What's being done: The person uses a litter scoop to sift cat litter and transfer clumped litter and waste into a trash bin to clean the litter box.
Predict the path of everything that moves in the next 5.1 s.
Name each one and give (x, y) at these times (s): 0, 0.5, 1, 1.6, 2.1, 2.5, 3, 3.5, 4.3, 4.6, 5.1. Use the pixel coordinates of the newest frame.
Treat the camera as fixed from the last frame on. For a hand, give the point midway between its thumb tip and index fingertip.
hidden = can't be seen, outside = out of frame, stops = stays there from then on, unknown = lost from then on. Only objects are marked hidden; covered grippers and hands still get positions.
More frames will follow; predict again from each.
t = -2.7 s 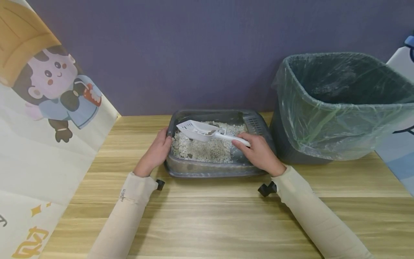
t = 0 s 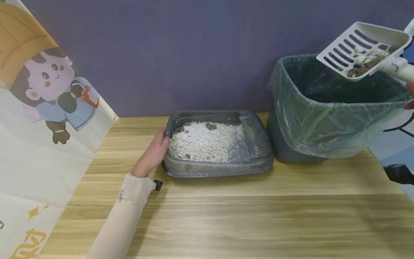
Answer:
white slotted litter scoop: hidden hidden hidden (236, 119) (234, 127) (231, 128) (224, 127) (214, 130) (207, 130) (207, 127) (207, 123)

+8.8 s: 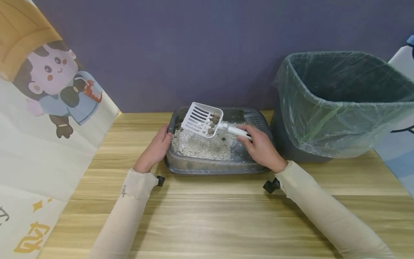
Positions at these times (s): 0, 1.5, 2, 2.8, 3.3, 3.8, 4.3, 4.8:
white slotted litter scoop: (213, 123) hidden hidden (291, 79) (236, 135) (224, 144) (208, 150) (202, 149)

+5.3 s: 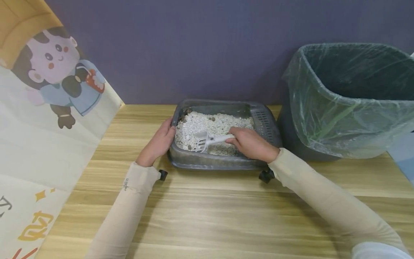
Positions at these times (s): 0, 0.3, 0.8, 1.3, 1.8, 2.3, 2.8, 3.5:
white slotted litter scoop: (205, 141) (203, 136) (208, 131) (217, 115) (219, 112) stops
right hand: (230, 142) (227, 137) (237, 135) (247, 129) stops

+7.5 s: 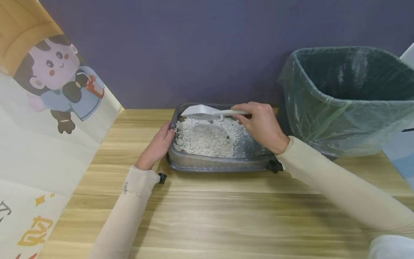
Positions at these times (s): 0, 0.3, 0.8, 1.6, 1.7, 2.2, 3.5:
white slotted litter scoop: (212, 113) (206, 115) (201, 115) (203, 115) (202, 116) (204, 125) (229, 128)
right hand: (234, 114) (223, 117) (216, 114) (221, 119) (219, 118) (224, 122) (246, 121)

